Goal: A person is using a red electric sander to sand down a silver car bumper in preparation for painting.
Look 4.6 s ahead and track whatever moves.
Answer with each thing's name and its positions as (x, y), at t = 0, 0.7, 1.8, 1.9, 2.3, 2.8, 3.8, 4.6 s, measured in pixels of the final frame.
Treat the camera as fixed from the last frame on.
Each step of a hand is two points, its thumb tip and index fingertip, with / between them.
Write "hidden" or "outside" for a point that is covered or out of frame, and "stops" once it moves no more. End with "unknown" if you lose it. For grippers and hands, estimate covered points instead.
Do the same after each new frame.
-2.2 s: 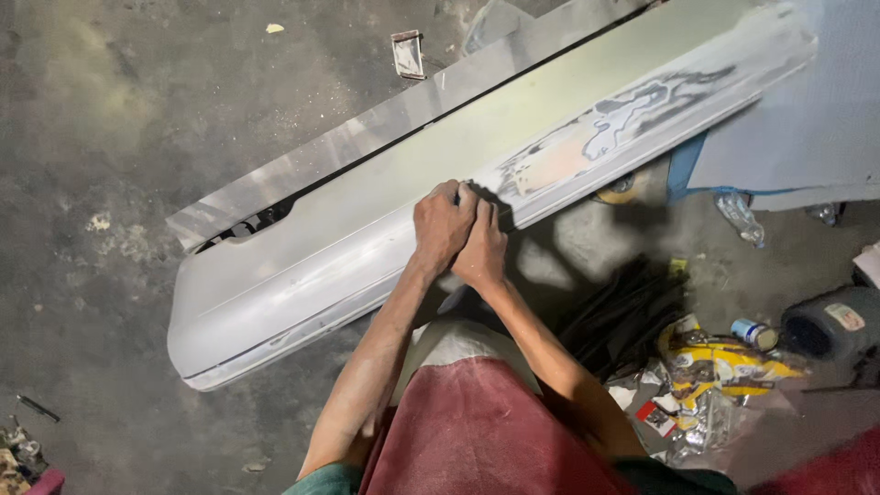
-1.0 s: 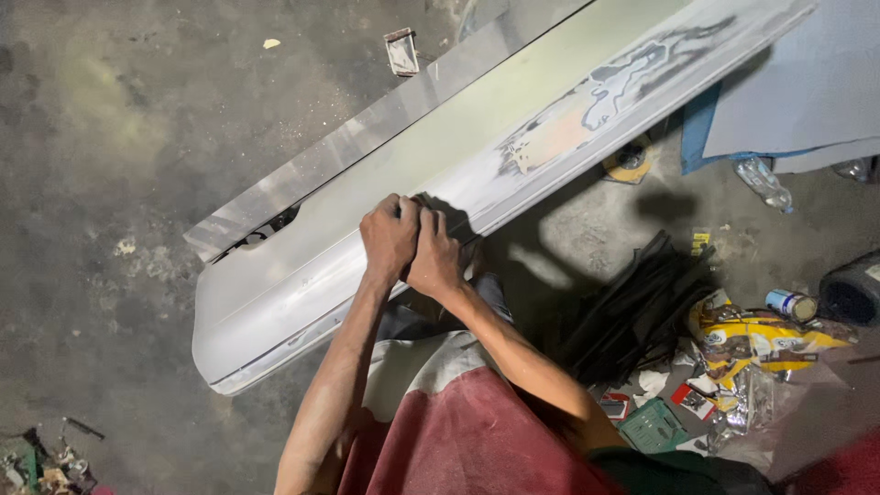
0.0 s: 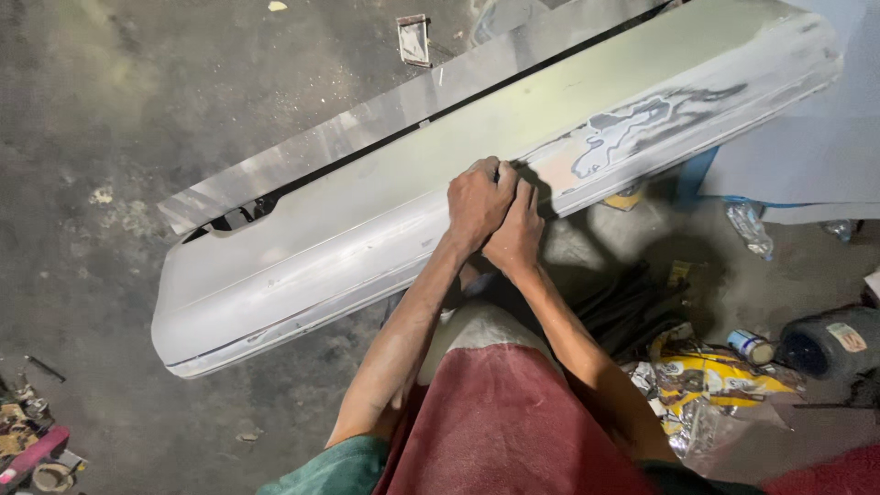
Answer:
red and black hand sander: (505, 182) (389, 229) (391, 236) (408, 224) (480, 185) (455, 179) (307, 262) (428, 188)
left hand: (508, 166)/(502, 180) (381, 215)/(381, 232) (381, 223)/(381, 240) (399, 212)/(399, 229) (478, 170)/(473, 188) (449, 160)/(448, 180) (288, 252)/(295, 271) (421, 171)/(421, 192)
right hand: (473, 212)/(509, 188) (367, 264)/(397, 228) (377, 275)/(397, 233) (391, 266)/(413, 224) (451, 224)/(487, 184) (424, 213)/(458, 182) (306, 304)/(310, 259) (410, 232)/(431, 189)

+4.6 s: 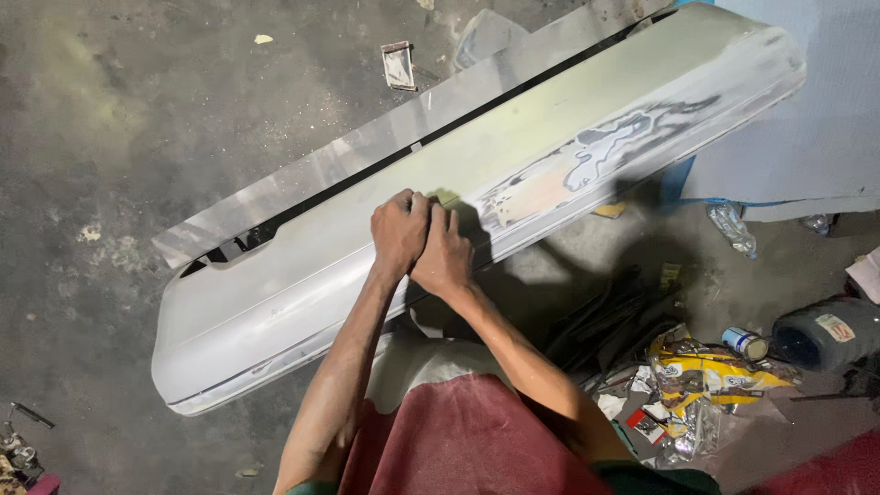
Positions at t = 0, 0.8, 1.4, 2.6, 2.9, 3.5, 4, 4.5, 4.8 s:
red and black hand sander: (428, 210) (430, 213) (320, 282) (454, 214) (476, 201) (379, 242) (296, 290) (316, 272) (366, 245)
left hand: (422, 195)/(422, 214) (425, 198)/(424, 219) (303, 273)/(309, 288) (445, 199)/(444, 213) (467, 187)/(469, 204) (364, 230)/(371, 245) (277, 276)/(289, 291) (297, 259)/(310, 273) (349, 227)/(358, 246)
right hand: (412, 253)/(430, 210) (411, 257)/(434, 215) (318, 324)/(322, 281) (436, 248)/(452, 212) (449, 238)/(470, 199) (366, 281)/(380, 238) (296, 329)/(297, 281) (318, 310)/(317, 263) (368, 282)/(368, 237)

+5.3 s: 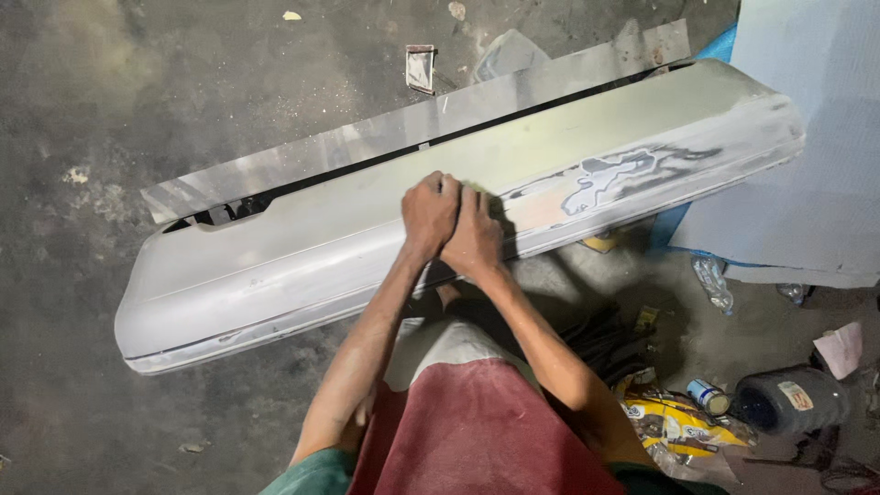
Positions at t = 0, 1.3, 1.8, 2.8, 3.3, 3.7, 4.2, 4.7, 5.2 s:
red and black hand sander: (459, 197) (273, 265) (339, 228) (503, 208) (375, 239) (273, 278) (204, 302) (313, 278) (422, 248)
left hand: (450, 177)/(449, 195) (256, 243)/(267, 259) (324, 203)/(332, 223) (483, 184)/(479, 194) (359, 222)/(360, 206) (235, 253)/(249, 246) (159, 289)/(177, 277) (278, 262)/(290, 254) (394, 232)/(401, 224)
right hand: (443, 234)/(458, 195) (280, 301)/(274, 252) (339, 262)/(341, 218) (493, 233)/(483, 185) (377, 262)/(364, 230) (283, 302)/(253, 258) (227, 322)/(182, 281) (322, 301)/(290, 258) (423, 272)/(401, 230)

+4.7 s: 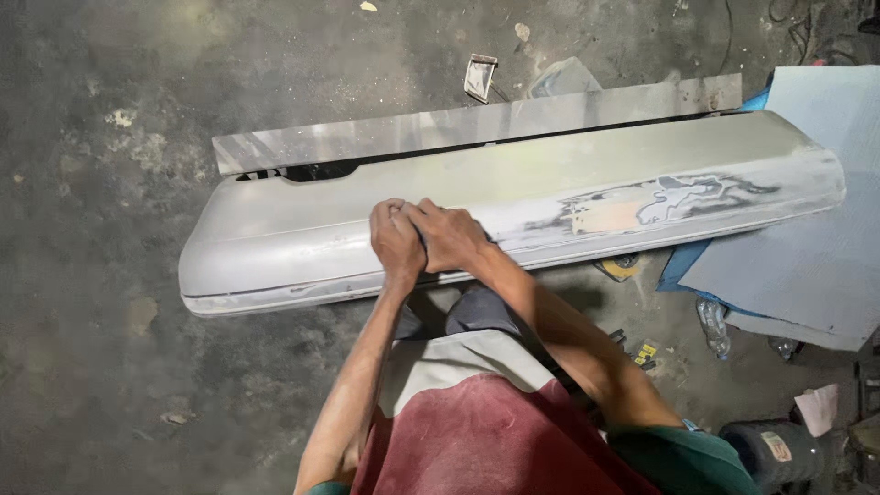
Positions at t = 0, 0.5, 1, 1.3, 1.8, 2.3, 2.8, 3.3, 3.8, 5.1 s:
red and black hand sander: (418, 234) (528, 222) (524, 229) (452, 238) (321, 247) (239, 250) (305, 215) (351, 234) (276, 236) (307, 247)
left hand: (391, 212)/(402, 207) (509, 201)/(515, 195) (504, 213)/(511, 208) (431, 224)/(436, 217) (295, 230)/(304, 227) (208, 231)/(226, 226) (289, 192)/(300, 204) (346, 194)/(360, 209) (261, 200)/(269, 214) (291, 216)/(296, 231)
right hand: (421, 258)/(401, 211) (519, 246)/(509, 203) (525, 248)/(510, 214) (462, 252)/(442, 219) (335, 270)/(317, 233) (252, 273)/(233, 237) (297, 250)/(296, 200) (324, 258)/(340, 200) (255, 263)/(264, 218) (300, 272)/(309, 228)

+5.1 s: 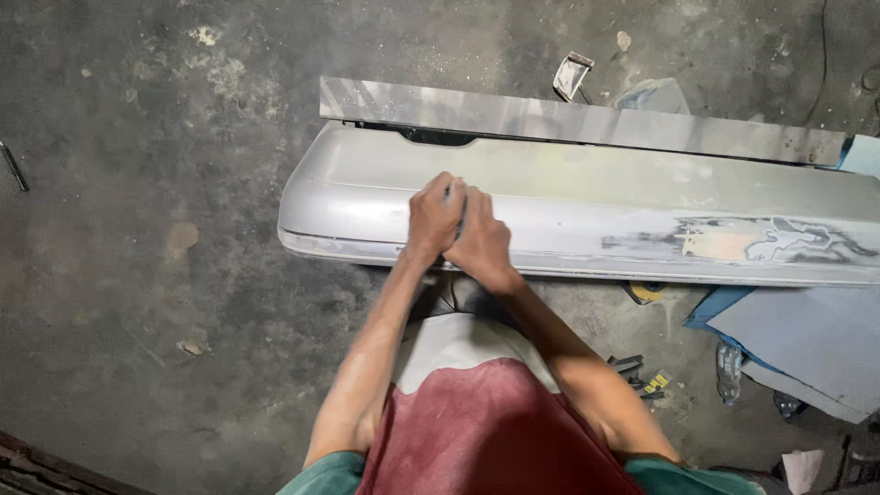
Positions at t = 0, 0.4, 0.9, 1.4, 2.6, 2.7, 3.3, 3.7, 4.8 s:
red and black hand sander: (461, 213) (403, 213) (486, 210) (504, 213) (532, 193) (554, 194) (685, 198) (735, 217) (434, 189)
left hand: (460, 180)/(455, 195) (397, 181)/(397, 197) (488, 181)/(482, 195) (506, 181)/(495, 196) (536, 157)/(526, 175) (558, 156)/(546, 175) (700, 167)/(681, 183) (749, 189)/(725, 204) (429, 155)/(429, 171)
right hand: (444, 236)/(461, 194) (402, 236)/(404, 182) (463, 238)/(486, 193) (479, 234)/(506, 197) (519, 222)/(531, 175) (540, 221)/(552, 174) (659, 222)/(682, 183) (700, 236)/(731, 203) (431, 213)/(435, 163)

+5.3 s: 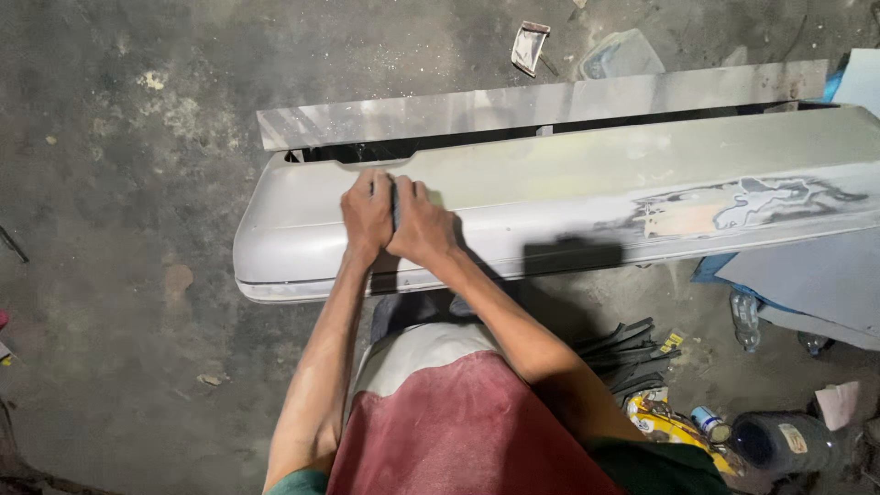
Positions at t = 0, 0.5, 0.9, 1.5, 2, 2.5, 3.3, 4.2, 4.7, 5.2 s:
red and black hand sander: (395, 205) (515, 200) (529, 211) (401, 239) (544, 227) (658, 210) (485, 215) (649, 191) (691, 191) (585, 196)
left hand: (384, 169)/(389, 184) (507, 163)/(503, 181) (517, 179)/(515, 179) (383, 210)/(394, 203) (545, 197)/(545, 189) (668, 212)/(655, 170) (488, 181)/(486, 193) (659, 148)/(642, 160) (702, 152)/(684, 161) (576, 176)/(569, 171)
right hand: (400, 234)/(398, 186) (511, 226)/(514, 182) (516, 230)/(517, 188) (409, 259)/(391, 212) (539, 246)/(533, 196) (657, 242)/(654, 187) (488, 238)/(485, 190) (640, 200)/(658, 164) (672, 201)/(695, 164) (580, 215)/(582, 170)

